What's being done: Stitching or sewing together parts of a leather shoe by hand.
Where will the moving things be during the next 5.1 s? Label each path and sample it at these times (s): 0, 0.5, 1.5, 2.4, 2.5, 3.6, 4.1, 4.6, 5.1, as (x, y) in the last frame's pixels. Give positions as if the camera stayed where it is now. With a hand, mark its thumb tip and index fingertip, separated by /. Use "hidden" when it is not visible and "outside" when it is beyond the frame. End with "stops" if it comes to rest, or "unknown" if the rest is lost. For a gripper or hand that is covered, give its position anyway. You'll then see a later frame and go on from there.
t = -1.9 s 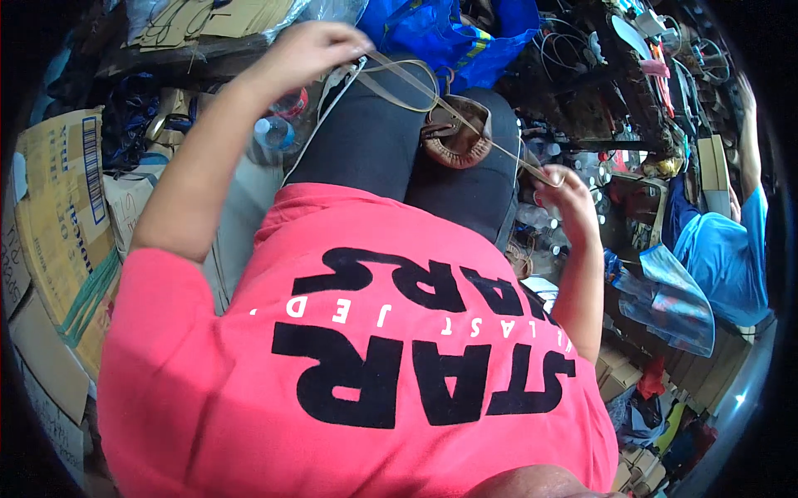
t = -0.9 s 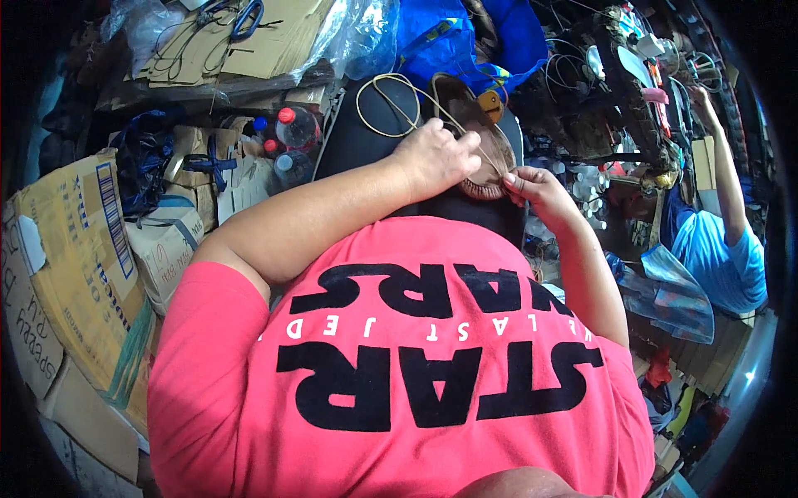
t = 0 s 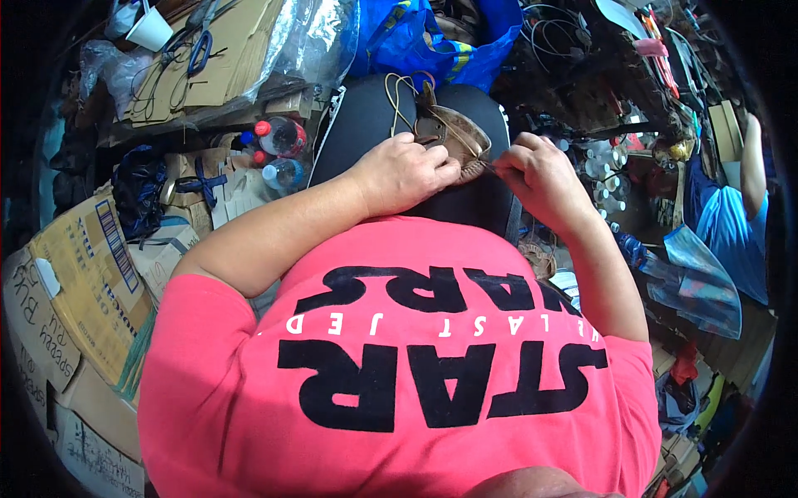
brown leather shoe: (458, 139) (447, 152) (446, 154) (448, 155) (449, 154) (449, 145) stops
tan stitching thread with needles: (407, 102) (483, 165) (486, 165) (487, 169) (488, 169) (449, 139) (461, 150) (463, 152) (469, 157)
left hand: (436, 180)/(449, 166) (473, 142)/(474, 140) (468, 142)/(475, 146) (464, 150)/(477, 143) (464, 150)/(477, 143) (426, 158)/(434, 152) (432, 146)/(445, 142) (436, 150)/(448, 146) (443, 156)/(455, 147)
right hand: (503, 172)/(505, 170) (518, 171)/(507, 160) (506, 168)/(494, 152) (504, 155)/(490, 149) (504, 155)/(490, 150) (494, 187)/(478, 161) (509, 179)/(483, 160) (504, 170)/(480, 156) (491, 168)/(477, 150)

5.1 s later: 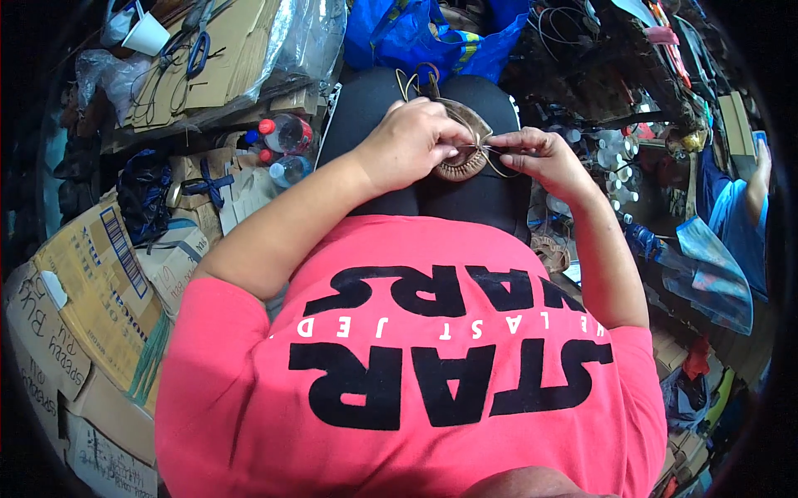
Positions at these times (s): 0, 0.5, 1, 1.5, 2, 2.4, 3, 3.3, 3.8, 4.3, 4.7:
tan stitching thread with needles: (481, 149) (489, 157) (499, 153) (504, 150) (481, 142) (496, 128) (467, 149) (450, 130) (455, 133) (477, 141) (496, 147)
left hand: (454, 149)/(466, 140) (469, 146)/(469, 140) (469, 142)/(468, 137) (470, 152)/(469, 148) (427, 148)/(434, 146) (449, 133)/(459, 129) (412, 152)/(424, 150) (356, 103)/(353, 110) (205, 83)/(204, 73) (421, 114)/(433, 92) (474, 139)/(473, 135)
right hand: (504, 161)/(489, 142) (490, 147)/(491, 145) (523, 171)/(524, 168) (526, 130)/(532, 125) (524, 156)/(523, 154) (549, 113)/(550, 106) (518, 160)/(512, 157) (565, 112)/(557, 112) (578, 189)/(578, 184) (553, 177)/(547, 160) (510, 142)/(505, 134)

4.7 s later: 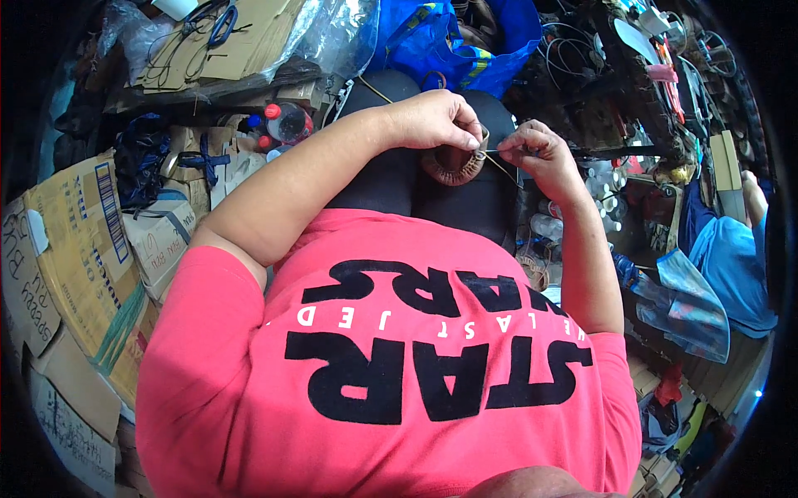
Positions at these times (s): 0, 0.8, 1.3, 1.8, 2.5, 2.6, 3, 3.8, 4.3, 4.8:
tan stitching thread with needles: (494, 159) (483, 171) (462, 154) (496, 155) (460, 139) (458, 140) (444, 135) (426, 122) (422, 120) (491, 179)
left hand: (474, 149)/(474, 146) (461, 161)/(478, 161) (418, 153)/(419, 136) (483, 144)/(478, 139) (396, 45)/(397, 90) (393, 49)/(387, 95) (354, 54)/(359, 88) (431, 174)/(428, 158) (454, 197)/(459, 176) (471, 150)/(478, 144)
right hand: (507, 157)/(504, 149) (502, 169)/(490, 163) (511, 175)/(503, 193) (537, 109)/(533, 102) (554, 131)/(544, 157) (557, 131)/(546, 158) (565, 140)/(552, 154) (482, 159)/(493, 163) (489, 186)/(501, 190) (511, 187)/(505, 177)

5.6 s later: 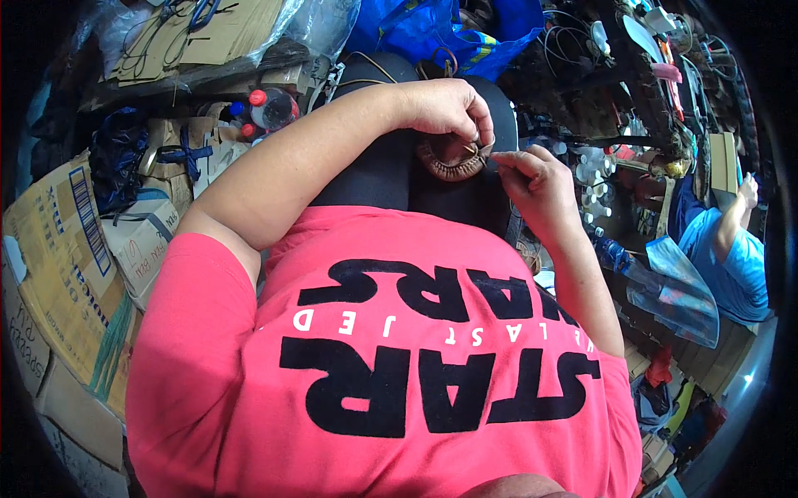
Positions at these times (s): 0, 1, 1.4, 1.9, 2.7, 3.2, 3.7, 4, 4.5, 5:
brown leather shoe: (451, 147) (460, 144) (466, 139) (469, 138) (468, 139) (469, 137) (470, 137) (467, 139) stops
tan stitching thread with needles: (486, 162) (495, 155) (476, 143) (471, 142) (476, 149) stops
left hand: (471, 140)/(484, 146) (476, 147)/(486, 144) (447, 111)/(468, 115) (436, 138)/(455, 134) (441, 137)/(457, 139) (444, 140)/(462, 138) (446, 144)/(464, 142) (446, 134)/(468, 138) (449, 127)/(473, 138) (444, 132)/(469, 139)
right hand: (507, 173)/(499, 158) (516, 153)/(505, 145) (503, 162)/(500, 152) (507, 173)/(496, 157) (510, 164)/(494, 152) (509, 168)/(492, 153) (505, 167)/(490, 152) stops

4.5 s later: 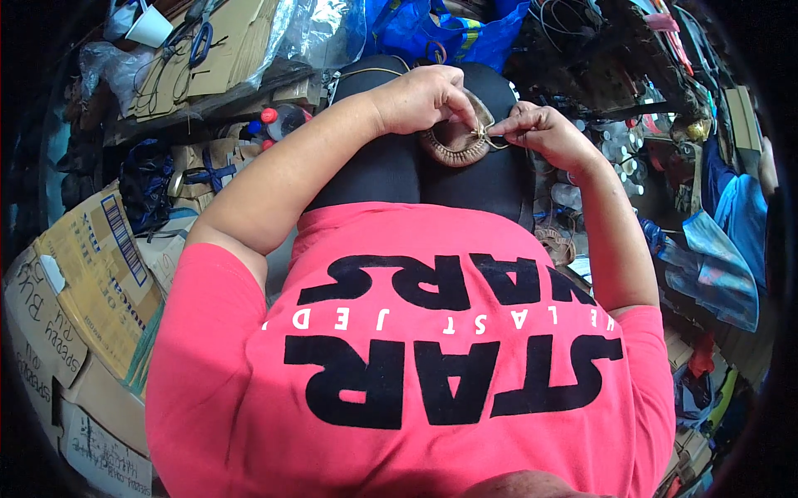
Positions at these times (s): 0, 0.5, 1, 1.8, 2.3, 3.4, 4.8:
left hand: (448, 117)/(473, 124) (443, 124)/(469, 127) (448, 121)/(474, 124) (450, 128)/(472, 126) (447, 117)/(473, 126) (445, 128)/(454, 122) (444, 117)/(455, 114)

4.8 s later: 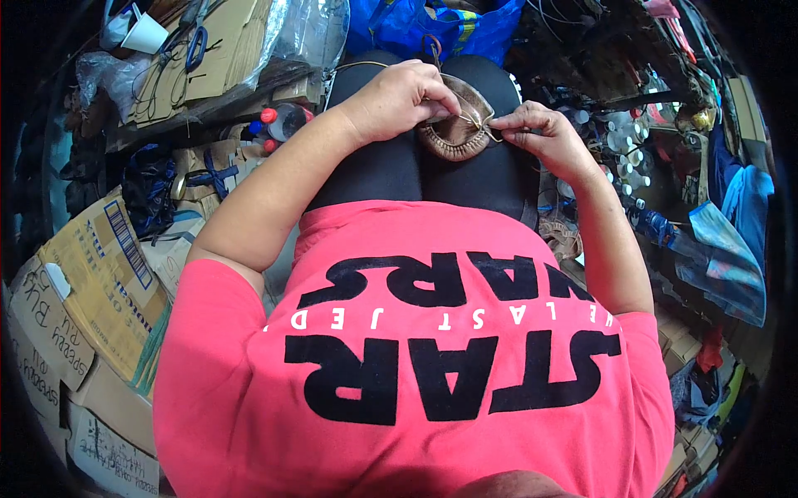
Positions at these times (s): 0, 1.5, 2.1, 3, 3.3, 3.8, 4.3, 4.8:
left hand: (443, 111)/(455, 107) (439, 116)/(454, 113) (441, 122)/(456, 118) (453, 117)/(471, 117) (448, 118)/(468, 119) (449, 131)/(450, 124) (453, 122)/(456, 112) (453, 126)/(457, 117)

